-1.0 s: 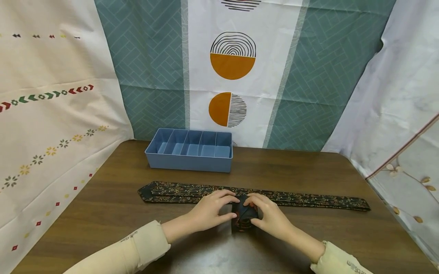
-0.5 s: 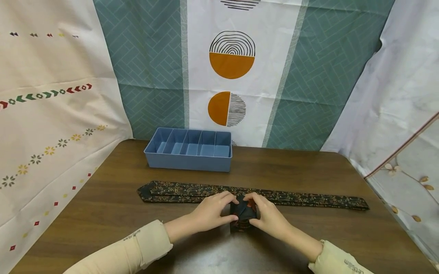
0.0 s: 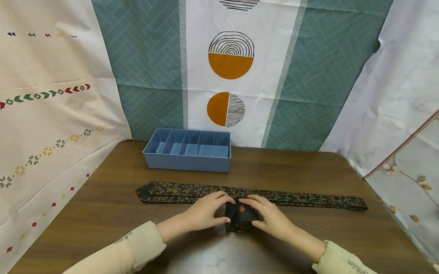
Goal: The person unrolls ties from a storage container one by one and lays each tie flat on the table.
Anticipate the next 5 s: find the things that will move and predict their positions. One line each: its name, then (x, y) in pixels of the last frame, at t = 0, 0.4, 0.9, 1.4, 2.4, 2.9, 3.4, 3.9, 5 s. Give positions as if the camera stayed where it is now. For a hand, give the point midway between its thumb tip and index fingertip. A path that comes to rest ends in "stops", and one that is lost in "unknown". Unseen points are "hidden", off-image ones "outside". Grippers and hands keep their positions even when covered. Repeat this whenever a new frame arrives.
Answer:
left hand: (231, 213) (227, 211) (221, 216) (217, 220) (229, 225) (230, 226) (230, 225) (228, 226) (215, 225)
right hand: (243, 211) (244, 213) (244, 214) (249, 215) (253, 216) (255, 217) (257, 216) (262, 219) (260, 219)

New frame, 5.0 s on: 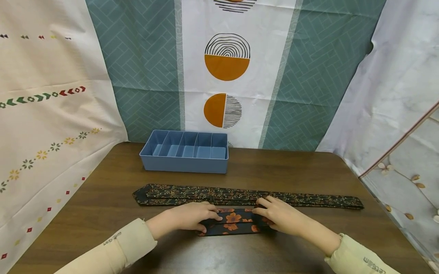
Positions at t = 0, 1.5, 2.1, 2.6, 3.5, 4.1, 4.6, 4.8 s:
navy tie with orange flowers: (235, 221) (243, 221) (247, 227) (247, 227) (246, 227) (243, 223) (238, 223) (237, 223)
left hand: (213, 227) (232, 228) (246, 229) (245, 230) (237, 231) (230, 231) (225, 231) (223, 231)
right hand: (258, 220) (263, 220) (266, 220) (270, 219) (270, 220) (268, 220) stops

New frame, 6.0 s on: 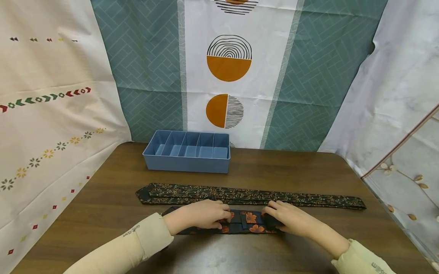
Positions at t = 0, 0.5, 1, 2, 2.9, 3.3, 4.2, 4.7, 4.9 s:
navy tie with orange flowers: (234, 222) (244, 226) (248, 229) (247, 229) (245, 229) (243, 227) (236, 226) stops
left hand: (224, 227) (245, 229) (250, 233) (248, 227) (241, 227) (238, 227) (230, 225) stops

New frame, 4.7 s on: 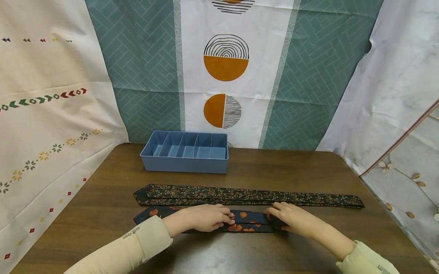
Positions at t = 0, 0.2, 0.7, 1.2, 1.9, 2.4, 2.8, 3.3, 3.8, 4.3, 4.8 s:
navy tie with orange flowers: (233, 226) (233, 226) (221, 227) (207, 211) stops
left hand: (227, 226) (228, 225) (239, 220) (253, 228) (252, 229) stops
right hand: (272, 224) (274, 224) (274, 224) (274, 223) (276, 223) (278, 222) (277, 224) (281, 223) (285, 222) (288, 223) (291, 223)

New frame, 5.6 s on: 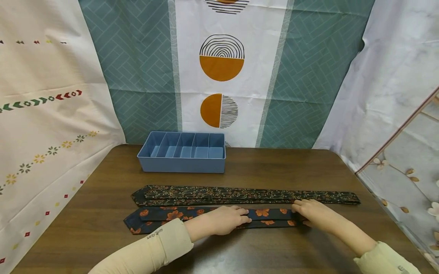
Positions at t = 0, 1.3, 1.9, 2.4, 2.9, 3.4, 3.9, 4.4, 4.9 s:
navy tie with orange flowers: (210, 210) (210, 209) (224, 209) (224, 212) (226, 211) stops
left hand: (244, 225) (259, 222) (283, 224) stops
right hand: (297, 221) (302, 219) (303, 221) (305, 221) (308, 223) (312, 222) (315, 221) (318, 221) (323, 221)

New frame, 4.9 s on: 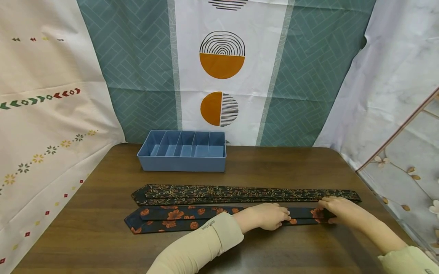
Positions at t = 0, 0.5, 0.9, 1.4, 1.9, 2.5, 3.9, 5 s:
navy tie with orange flowers: (230, 211) (231, 211) (233, 210) (221, 211) (225, 214) (229, 216) (233, 215) (235, 216)
left hand: (285, 224) (286, 225) (286, 225) (296, 221) (307, 221) (316, 229) stops
right hand: (324, 220) (326, 219) (327, 220) (328, 220) (329, 220) (329, 219) (341, 218) (351, 211)

